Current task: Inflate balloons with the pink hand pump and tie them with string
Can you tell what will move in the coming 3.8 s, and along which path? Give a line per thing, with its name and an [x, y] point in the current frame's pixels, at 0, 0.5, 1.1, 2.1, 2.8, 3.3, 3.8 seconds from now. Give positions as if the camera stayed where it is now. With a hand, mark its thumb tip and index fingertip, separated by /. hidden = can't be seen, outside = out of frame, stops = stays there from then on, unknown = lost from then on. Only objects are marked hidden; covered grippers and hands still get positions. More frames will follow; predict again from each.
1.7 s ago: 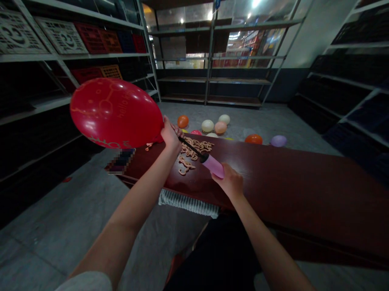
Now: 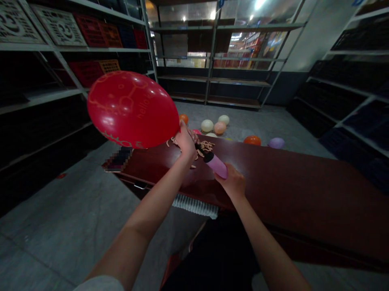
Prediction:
red Hello Kitty inflated balloon: [132, 110] [150, 122] [90, 114] [158, 113] [91, 107] [141, 109] hidden
pink hand pump: [215, 164] [211, 165] [206, 169] [212, 163] [206, 170] [215, 163] [209, 165]
left hand: [181, 118]/[188, 134] [188, 131]/[189, 143] [150, 121]/[151, 132] [194, 131]/[195, 141] [150, 117]/[153, 130] [188, 120]/[192, 135] unknown
right hand: [216, 171]/[222, 165] [212, 171]/[218, 166] [209, 175]/[214, 168] [214, 170]/[219, 166] [209, 176]/[214, 168] [214, 170]/[220, 166] [212, 172]/[217, 168]

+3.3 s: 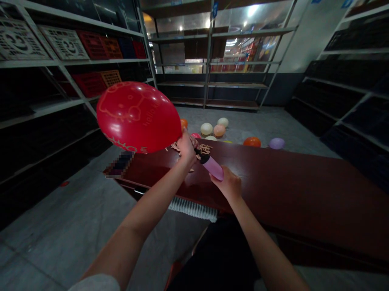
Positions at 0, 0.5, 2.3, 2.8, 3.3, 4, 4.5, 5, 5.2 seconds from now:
red Hello Kitty inflated balloon: [139, 117] hidden [182, 103] [205, 117] [237, 117] [222, 123] [237, 119] stops
pink hand pump: [211, 166] [206, 168] [225, 176] [221, 168] stops
short beige string: hidden hidden hidden hidden hidden hidden hidden [203, 139] [218, 139]
right hand: [212, 173]/[218, 169] [210, 175]/[215, 170] [209, 169]/[210, 162] [214, 156]/[206, 143] [223, 150]/[218, 146] [220, 148]/[217, 149] [226, 139]/[224, 139] stops

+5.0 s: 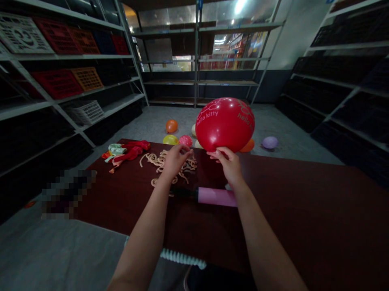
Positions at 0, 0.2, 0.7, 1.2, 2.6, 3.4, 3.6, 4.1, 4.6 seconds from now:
red Hello Kitty inflated balloon: [225, 125] [224, 126] [225, 126] [223, 125] [207, 126] [207, 104] [208, 119] [209, 94] [204, 109]
short beige string: [185, 151] [204, 152] [215, 157] [227, 149] [222, 136] [201, 140] [204, 138] [210, 134] [216, 135]
left hand: [192, 152]/[189, 152] [199, 152]/[198, 151] [214, 153]/[223, 153] [219, 148]/[220, 146] [219, 145]/[220, 144] [204, 124]/[205, 130] [202, 126]/[205, 127] [210, 126]/[212, 127] [213, 137]/[215, 135]
right hand: [215, 151]/[213, 151] [215, 150]/[213, 151] [214, 152]/[211, 152] [215, 151]/[214, 152] [215, 133]/[216, 139] [209, 136]/[206, 143] [204, 139]/[203, 141] [204, 136]/[203, 140] [221, 128]/[221, 137]

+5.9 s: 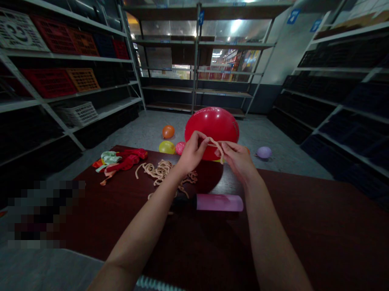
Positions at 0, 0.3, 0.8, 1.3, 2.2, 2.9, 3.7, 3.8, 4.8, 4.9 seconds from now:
red Hello Kitty inflated balloon: [211, 133] [211, 136] [208, 136] [209, 129] [207, 134] [209, 130] [214, 130] [220, 130] [210, 124] [208, 128]
short beige string: [214, 143] [209, 145] [220, 148] [221, 141] [217, 141] [220, 141] [218, 142] [219, 141] [204, 140] [203, 140]
left hand: [208, 139]/[206, 141] [203, 137]/[202, 140] [221, 150]/[219, 150] [216, 142]/[216, 141] [211, 139]/[211, 138] [213, 143]/[216, 138] [214, 141]/[213, 145] [219, 143]/[213, 148] [201, 129]/[198, 137] [198, 125]/[196, 135]
right hand: [220, 143]/[216, 145] [214, 152]/[210, 152] [216, 146]/[214, 145] [210, 145]/[209, 146] [211, 144]/[210, 142] [214, 143]/[214, 142] [216, 146]/[216, 145] [216, 146]/[215, 145] [206, 143]/[202, 148] [204, 144]/[203, 153]

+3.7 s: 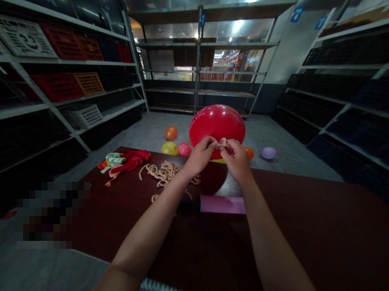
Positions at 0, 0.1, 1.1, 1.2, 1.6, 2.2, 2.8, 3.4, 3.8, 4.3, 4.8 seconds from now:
red Hello Kitty inflated balloon: [217, 131] [222, 131] [212, 125] [211, 129] [213, 122] [222, 112] [237, 95] [203, 113] [203, 141] hidden hidden
pink hand pump: [213, 205] [213, 205] [213, 205] [213, 205] [213, 205] [213, 205] [213, 205] [213, 205] [211, 204] [209, 206] [185, 224]
short beige string: [221, 143] [222, 142] [207, 142] [206, 141] [195, 141] [205, 139] [195, 144] [216, 151] hidden hidden hidden
left hand: [216, 142]/[216, 146] [222, 144]/[216, 149] [203, 130]/[201, 138] [200, 127]/[198, 137] [181, 119]/[189, 133] [198, 124]/[205, 134] unknown
right hand: [219, 147]/[219, 147] [219, 147]/[218, 146] [209, 144]/[205, 149] [207, 145]/[205, 154] [203, 149]/[203, 158] [212, 143]/[211, 153] [204, 151]/[206, 160] [216, 164]/[213, 156] [211, 215]/[208, 197] [210, 212]/[210, 197] [185, 210]/[184, 213]

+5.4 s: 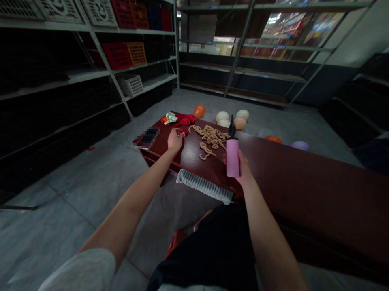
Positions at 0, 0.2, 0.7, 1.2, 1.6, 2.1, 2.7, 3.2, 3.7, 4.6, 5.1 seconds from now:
pink hand pump: [232, 154] [233, 154] [232, 155] [252, 164] [248, 169] [239, 172] [241, 171] [242, 172] [239, 172] [235, 172] [231, 160]
small peach-pink balloon: [182, 134] [193, 143] [188, 148] [215, 125] [216, 140] [202, 139] [208, 138] [212, 138] [204, 137] [208, 138] hidden
red deflated balloon: [181, 130] [186, 138] stops
left hand: [183, 133]/[182, 131] [192, 139]/[189, 138] [185, 151]/[187, 153] [216, 133]/[216, 132] [211, 136]/[213, 133] [208, 135]/[209, 132] [217, 136]/[218, 134] [221, 138]/[222, 137] [216, 137]/[214, 131] [217, 132]/[222, 135] unknown
right hand: [236, 148]/[228, 150] [238, 149]/[229, 152] [236, 149]/[229, 152] [253, 159]/[243, 161] [251, 165]/[237, 167] [237, 167]/[233, 173] [239, 166]/[235, 174] [243, 165]/[234, 172] [238, 165]/[235, 174] [231, 168]/[230, 171] [227, 168]/[232, 154]

